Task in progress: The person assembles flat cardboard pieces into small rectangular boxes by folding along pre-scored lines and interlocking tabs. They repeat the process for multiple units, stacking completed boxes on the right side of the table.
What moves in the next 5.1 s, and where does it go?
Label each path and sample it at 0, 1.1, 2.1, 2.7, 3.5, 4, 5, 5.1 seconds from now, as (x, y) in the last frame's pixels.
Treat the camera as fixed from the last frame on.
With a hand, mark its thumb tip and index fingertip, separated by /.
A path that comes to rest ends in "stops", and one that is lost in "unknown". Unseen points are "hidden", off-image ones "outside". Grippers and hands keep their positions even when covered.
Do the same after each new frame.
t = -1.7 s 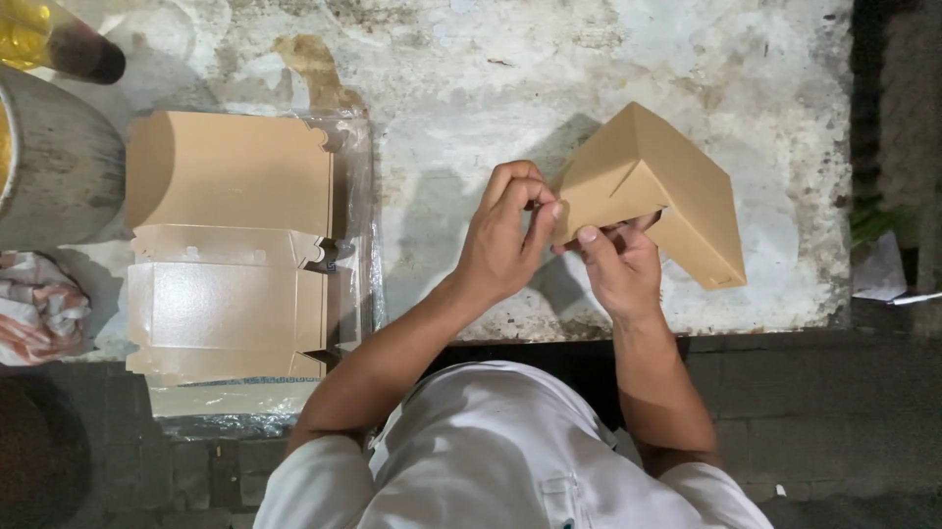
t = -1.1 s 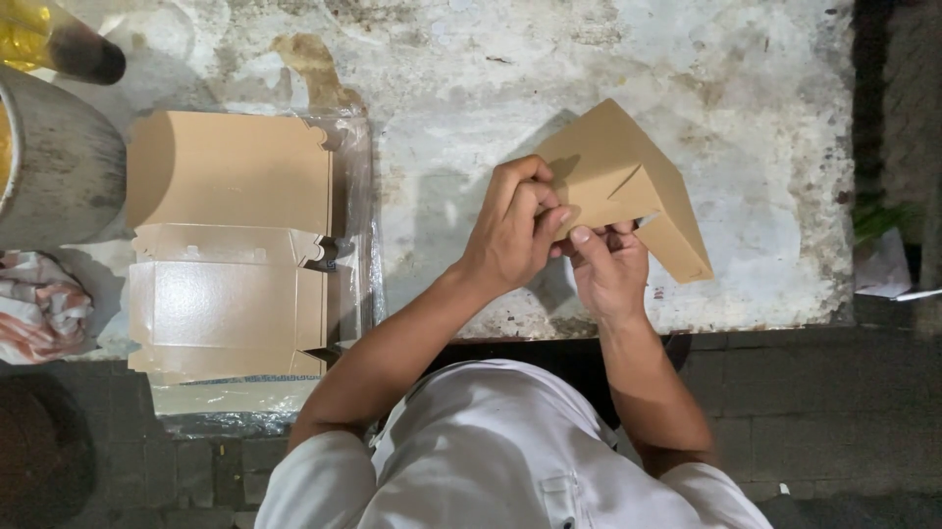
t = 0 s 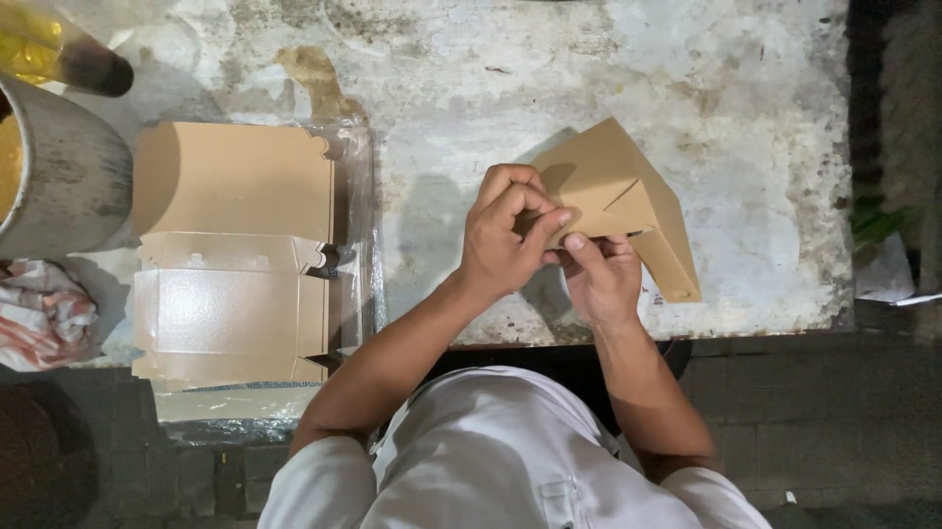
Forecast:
folded brown cardboard box: (615, 194) (610, 211) (633, 201) (621, 191) (603, 161) (555, 132) (536, 134) (533, 135)
left hand: (568, 206)/(549, 216) (571, 200)/(558, 208) (572, 228)/(598, 203) (580, 266)/(606, 215) (556, 218)/(559, 196) (514, 216)/(473, 128) (550, 239)/(554, 207) (546, 233)/(531, 223)
right hand: (572, 239)/(582, 212) (567, 239)/(581, 213) (596, 218)/(623, 186) (593, 214)/(601, 195) (562, 227)/(556, 217) (580, 236)/(577, 230) (546, 234)/(571, 203) (545, 240)/(565, 208)

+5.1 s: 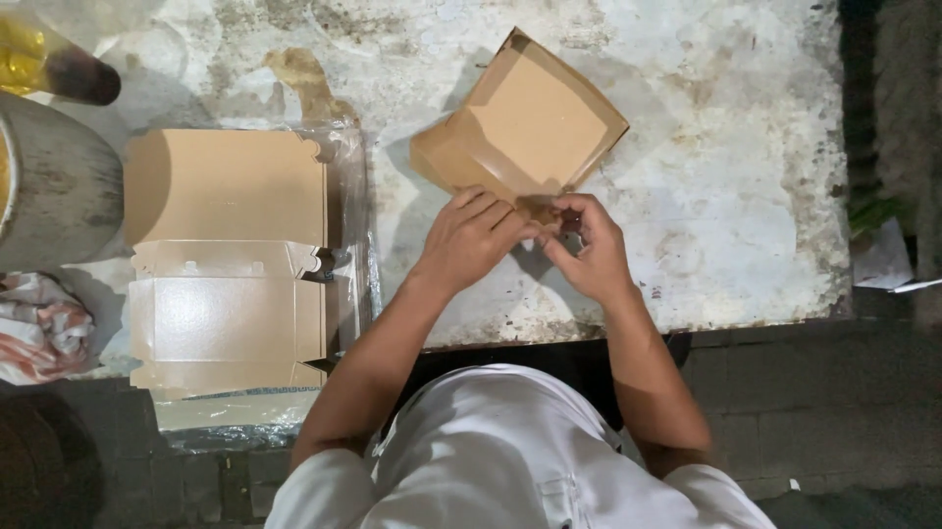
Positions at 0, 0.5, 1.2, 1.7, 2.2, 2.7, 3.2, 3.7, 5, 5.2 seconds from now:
folded brown cardboard box: (523, 132) (486, 154) (467, 171) (464, 174) (511, 184) (529, 189) (520, 192) stops
left hand: (539, 231)/(523, 222) (565, 242)/(547, 228) (529, 254)/(513, 267) (524, 265)/(485, 237) (538, 256)/(539, 244) (521, 242)/(525, 258) (515, 243)/(513, 246) (517, 242)/(502, 249) (521, 246)/(519, 256) (519, 249)/(528, 252)
right hand: (539, 237)/(558, 205) (531, 256)/(545, 228) (523, 263)/(538, 221) (531, 276)/(530, 249) (533, 241)/(535, 239) (539, 242)/(534, 254) (533, 246)/(531, 246) (533, 249)/(529, 250) (540, 248)/(543, 233) (542, 242)/(542, 221)

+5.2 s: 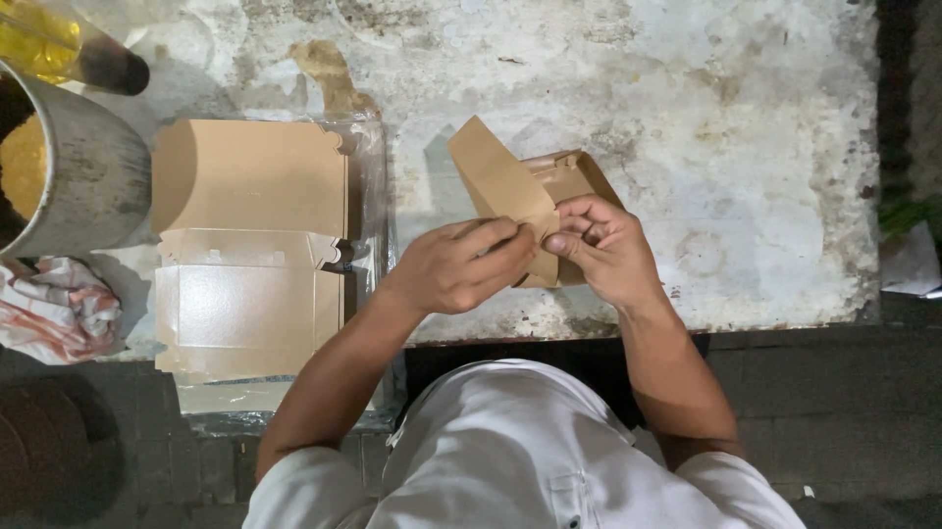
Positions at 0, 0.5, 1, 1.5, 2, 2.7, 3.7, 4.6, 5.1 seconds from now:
folded brown cardboard box: (530, 191) (551, 178) (561, 179) (590, 175) (544, 149) (527, 172) (496, 193) (507, 167) (510, 171)
left hand: (528, 244)/(537, 247) (536, 277)/(545, 275) (535, 228)/(540, 212) (525, 230)/(531, 217) (495, 242)/(488, 230) (488, 213)/(440, 154) (494, 260)/(385, 166) (541, 247)/(527, 218) (545, 260)/(529, 223)
right hand: (551, 238)/(552, 217) (547, 226)/(551, 206) (539, 230)/(552, 207) (529, 231)/(544, 219) (594, 231)/(606, 203) (578, 240)/(594, 196) (554, 252)/(549, 212) (536, 263)/(564, 210) (526, 261)/(554, 216)

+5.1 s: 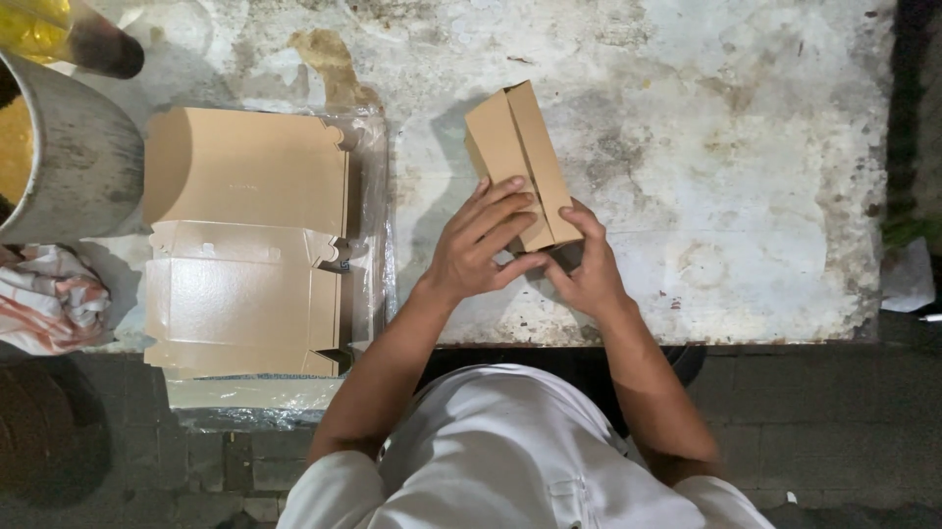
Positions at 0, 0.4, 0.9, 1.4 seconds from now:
left hand: (554, 257)/(540, 219) (525, 196)/(461, 89) (531, 208)/(489, 106) (524, 212)/(499, 137)

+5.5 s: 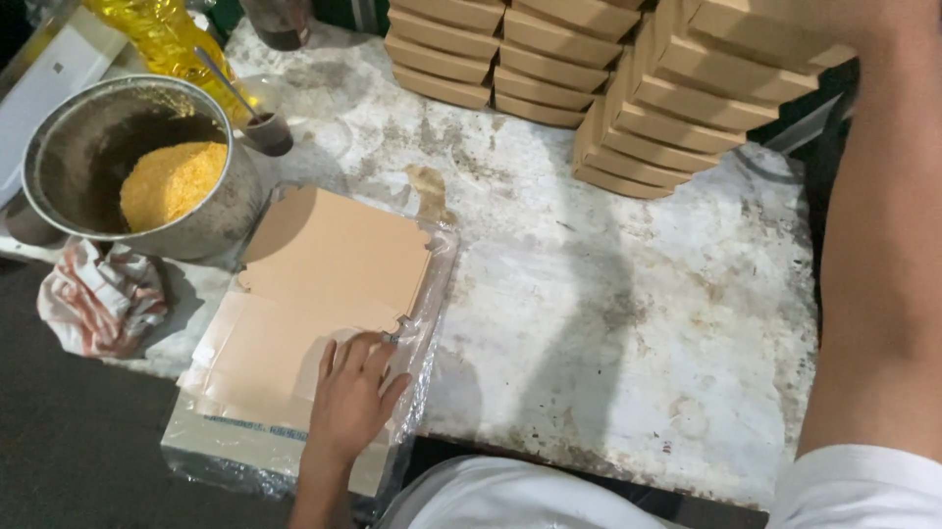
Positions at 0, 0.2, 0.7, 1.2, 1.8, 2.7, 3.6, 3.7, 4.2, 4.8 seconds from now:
folded brown cardboard box: (765, 29) (716, 60) hidden hidden hidden hidden hidden hidden hidden hidden
flat die-cut cardboard box blank: (312, 306) (312, 306) (288, 299) (266, 286) (564, 246) (593, 311) (639, 307) (646, 312) (655, 330) (661, 321)
left hand: (405, 378)/(393, 345) (410, 368)/(375, 320) (364, 335)/(357, 326) (315, 287)/(299, 297) (520, 344)/(505, 343) (504, 300)/(503, 304) (603, 418)/(604, 411) (607, 426)/(611, 415) (564, 387)/(559, 366) (549, 380)/(524, 352)
right hand: (843, 144)/(862, 100) (693, 205)/(699, 175) (594, 295)/(591, 287) (586, 279)/(584, 274) (634, 274)/(606, 267) (654, 360)/(659, 341) (604, 428)/(603, 412) (603, 424)/(598, 412) (613, 423)/(617, 419) (635, 443)/(647, 433)

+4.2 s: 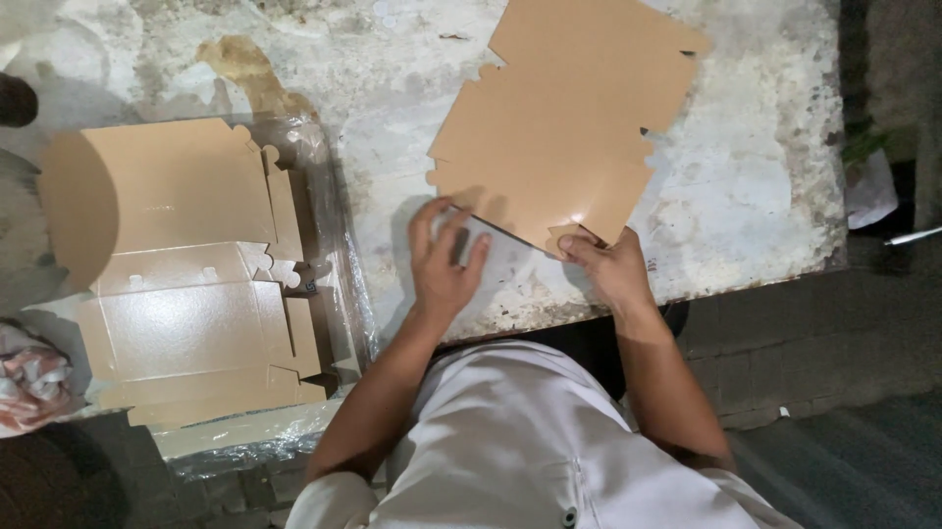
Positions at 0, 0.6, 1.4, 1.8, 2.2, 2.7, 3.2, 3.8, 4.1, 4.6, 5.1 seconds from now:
flat die-cut cardboard box blank: (567, 121) (570, 107) (541, 106) (544, 113) (524, 122) (516, 128) (504, 134) (500, 131) (502, 139) (497, 123) (498, 136)
left hand: (484, 231)/(468, 212) (472, 227)/(440, 204) (470, 217)/(463, 217) (481, 238)/(464, 222) (476, 250)/(456, 235) (451, 229)/(416, 185) (480, 222)/(480, 205) (460, 214)/(466, 205) (460, 215)/(464, 202) (423, 158)/(400, 141) (441, 170)/(423, 147)
right hand: (564, 237)/(569, 230) (598, 244)/(608, 229) (574, 237)/(581, 231) (585, 238)/(591, 228) (580, 237)/(588, 232) (598, 216)/(609, 192) (553, 217)/(544, 200) (554, 205)/(542, 179) (556, 214)/(553, 195) (582, 158)/(596, 138) (544, 186)/(587, 139)

